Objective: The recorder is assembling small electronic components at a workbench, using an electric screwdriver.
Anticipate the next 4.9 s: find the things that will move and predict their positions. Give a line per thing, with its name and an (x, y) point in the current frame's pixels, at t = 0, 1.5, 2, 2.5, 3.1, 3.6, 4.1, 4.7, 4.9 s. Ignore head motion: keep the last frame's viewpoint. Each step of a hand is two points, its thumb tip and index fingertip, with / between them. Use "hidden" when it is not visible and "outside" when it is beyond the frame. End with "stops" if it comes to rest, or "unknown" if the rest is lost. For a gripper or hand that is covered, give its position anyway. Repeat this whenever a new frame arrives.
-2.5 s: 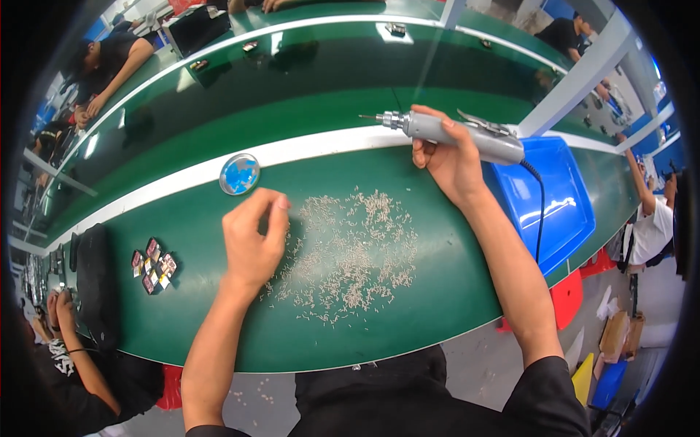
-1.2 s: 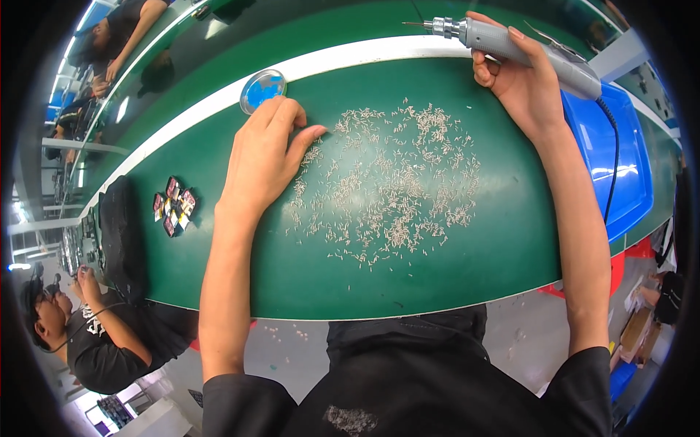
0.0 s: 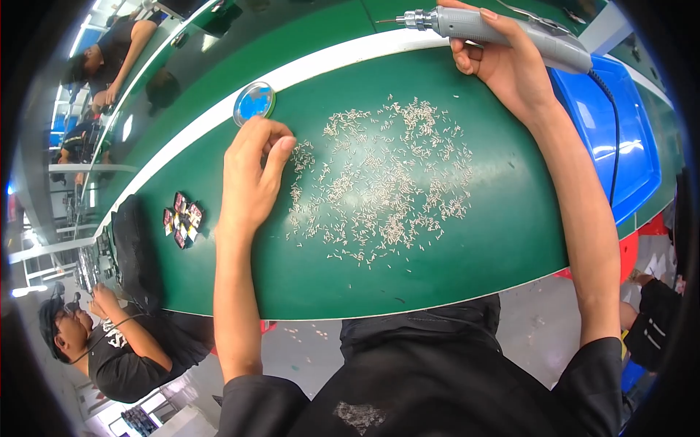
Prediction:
gray electric screwdriver: (501, 31) (552, 54) (558, 56) (558, 59) (552, 55) (560, 62) hidden hidden hidden
left hand: (294, 144)/(283, 139) (281, 177)/(269, 156) (348, 246)/(329, 182) (346, 241)/(340, 181) (353, 245)/(343, 188) (347, 247)/(347, 191) (399, 287)/(399, 223) (389, 274)/(385, 215) (389, 270)/(391, 213)

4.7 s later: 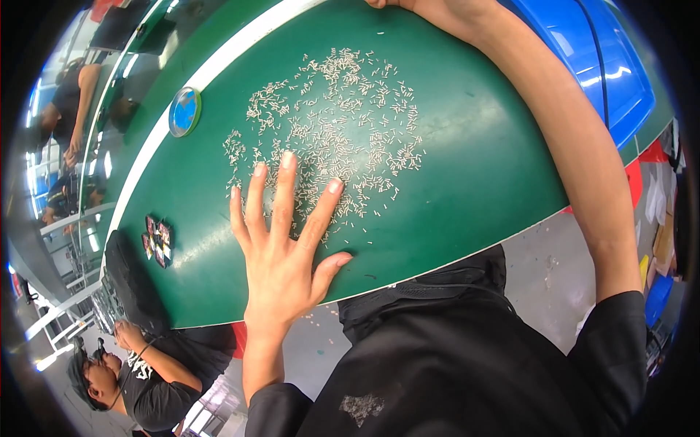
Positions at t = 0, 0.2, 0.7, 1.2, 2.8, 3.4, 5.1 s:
gray electric screwdriver: hidden hidden outside outside outside outside (545, 97)
left hand: (356, 251)/(337, 186) (357, 246)/(342, 183) (345, 245)/(328, 179) (310, 180)/(274, 111) (257, 56)/(258, 53) outside (305, 286)/(290, 251)
right hand: outside outside outside outside outside outside (624, 155)/(475, 17)

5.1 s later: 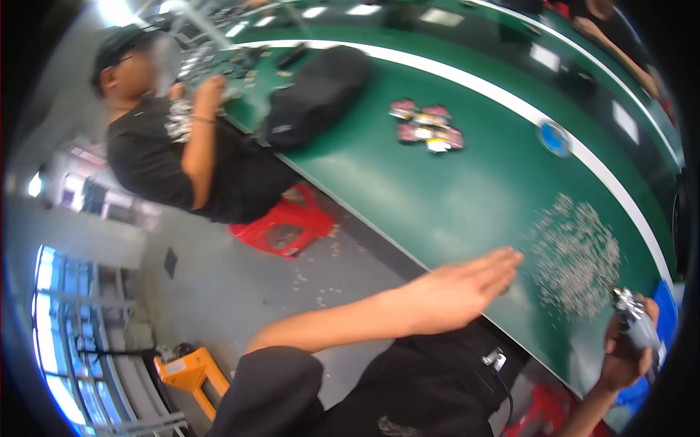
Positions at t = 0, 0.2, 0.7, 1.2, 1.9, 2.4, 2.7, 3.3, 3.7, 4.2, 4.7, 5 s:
gray electric screwdriver: (640, 326) (600, 334) (544, 368) (498, 372) (506, 365) (525, 374) (558, 370) (583, 337) (577, 333) (584, 335) (572, 344) (562, 344)
small black electronic module with red circuit board: hidden (485, 269) (496, 273) (500, 294) (496, 314) (494, 316) (493, 316) (494, 320) (499, 320) stops
left hand: (477, 295)/(509, 271) (454, 274)/(488, 253) (476, 274)/(498, 261) (481, 294)/(501, 280) (482, 308)/(502, 299) (470, 312)/(500, 302) (465, 317)/(497, 302) (471, 320)/(502, 303) (476, 319)/(503, 302) (476, 321)/(499, 307) (479, 330)/(505, 304) (474, 329)/(504, 304)
right hand: (647, 350)/(646, 288) (616, 367)/(597, 300) (543, 395)/(524, 344) (468, 378)/(454, 346) (479, 355)/(466, 340) (509, 379)/(490, 356) (585, 399)/(585, 341) (605, 361)/(633, 323) (615, 344)/(616, 330) (622, 341)/(623, 334) (617, 338)/(613, 335) (608, 334)/(602, 333)

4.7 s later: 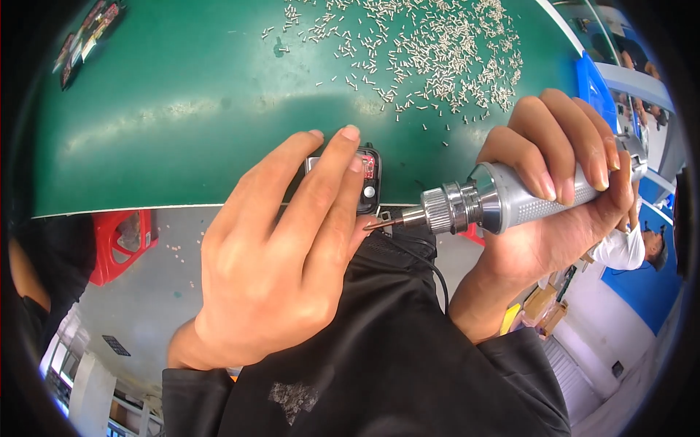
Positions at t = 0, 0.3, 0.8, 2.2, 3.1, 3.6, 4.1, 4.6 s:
gray electric screwdriver: (530, 191) (511, 197) (513, 192) (506, 186) (489, 193) (547, 192) (535, 166) (539, 149)
small black electronic module with red circuit board: (362, 180) (358, 182) (359, 176) (355, 167) (354, 178) (363, 181) (364, 182) (365, 175)
left hand: (331, 221)/(345, 162) (321, 227)/(342, 164) (317, 216)/(346, 157) (363, 219)/(343, 143) (363, 228)/(342, 154) (326, 213)/(354, 157) (330, 211)/(348, 158) (340, 206)/(349, 149)
right hand: (632, 185)/(613, 170) (613, 176)/(592, 167) (615, 179)/(598, 169) (620, 172)/(598, 161) (596, 164)/(580, 162) (661, 218)/(645, 194) (666, 195)/(637, 151) (670, 150)/(636, 131)

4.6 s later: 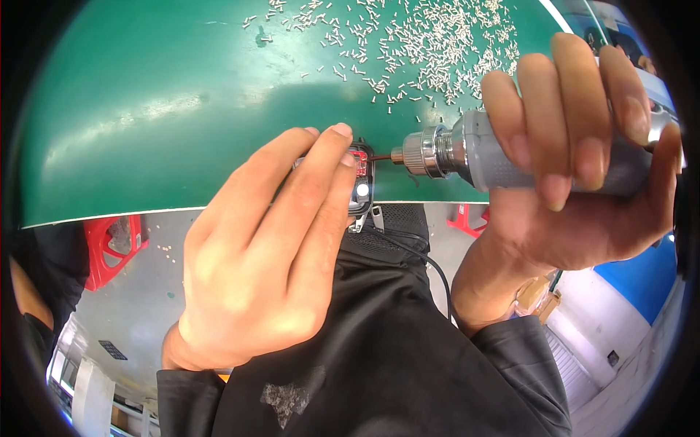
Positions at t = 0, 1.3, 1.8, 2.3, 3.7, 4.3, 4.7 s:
gray electric screwdriver: (536, 153) (562, 171) (550, 179) (543, 176) (583, 245) (579, 221) (558, 171)
left hand: (330, 208)/(338, 151) (126, 71)/(123, 17) outside (315, 54)/(315, 17) (462, 247)/(453, 255) (467, 238)/(470, 210) outside
right hand: (670, 160)/(638, 140) (597, 155)/(585, 167) (574, 171)/(562, 177) (573, 165)/(564, 173) (623, 239)/(614, 240) (627, 217)/(620, 222) (570, 161)/(561, 158)

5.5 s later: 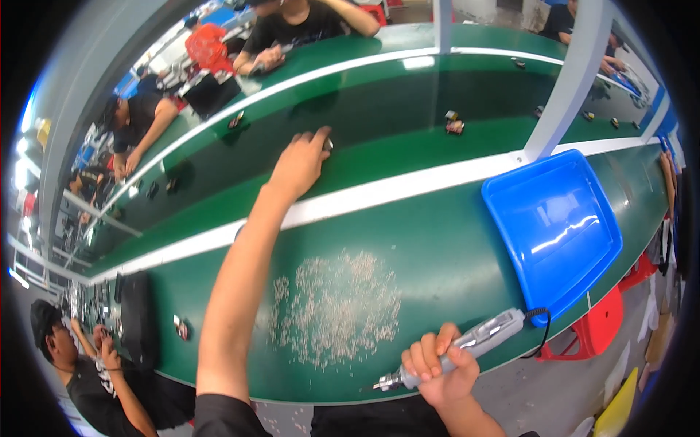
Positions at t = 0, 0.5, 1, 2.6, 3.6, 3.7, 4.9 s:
gray electric screwdriver: (459, 350) (443, 358) (377, 397) (330, 380) (294, 373) (299, 371) (452, 360)
small black electronic module with red circuit board: (327, 144) (258, 367) (272, 379) (306, 389) (303, 390) (303, 391) (200, 348)
left hand: (325, 155)/(326, 132) (265, 378)/(263, 362) (278, 384)/(275, 372) (306, 401)/(305, 382) (315, 400)/(313, 382) (312, 399)/(311, 381) (263, 331)/(268, 325)
right hand: (458, 348)/(443, 352) (467, 335)/(458, 339) (399, 384)/(391, 386) (326, 371)/(320, 373) (288, 383)/(296, 379) (290, 377)/(297, 374) (479, 334)/(463, 348)

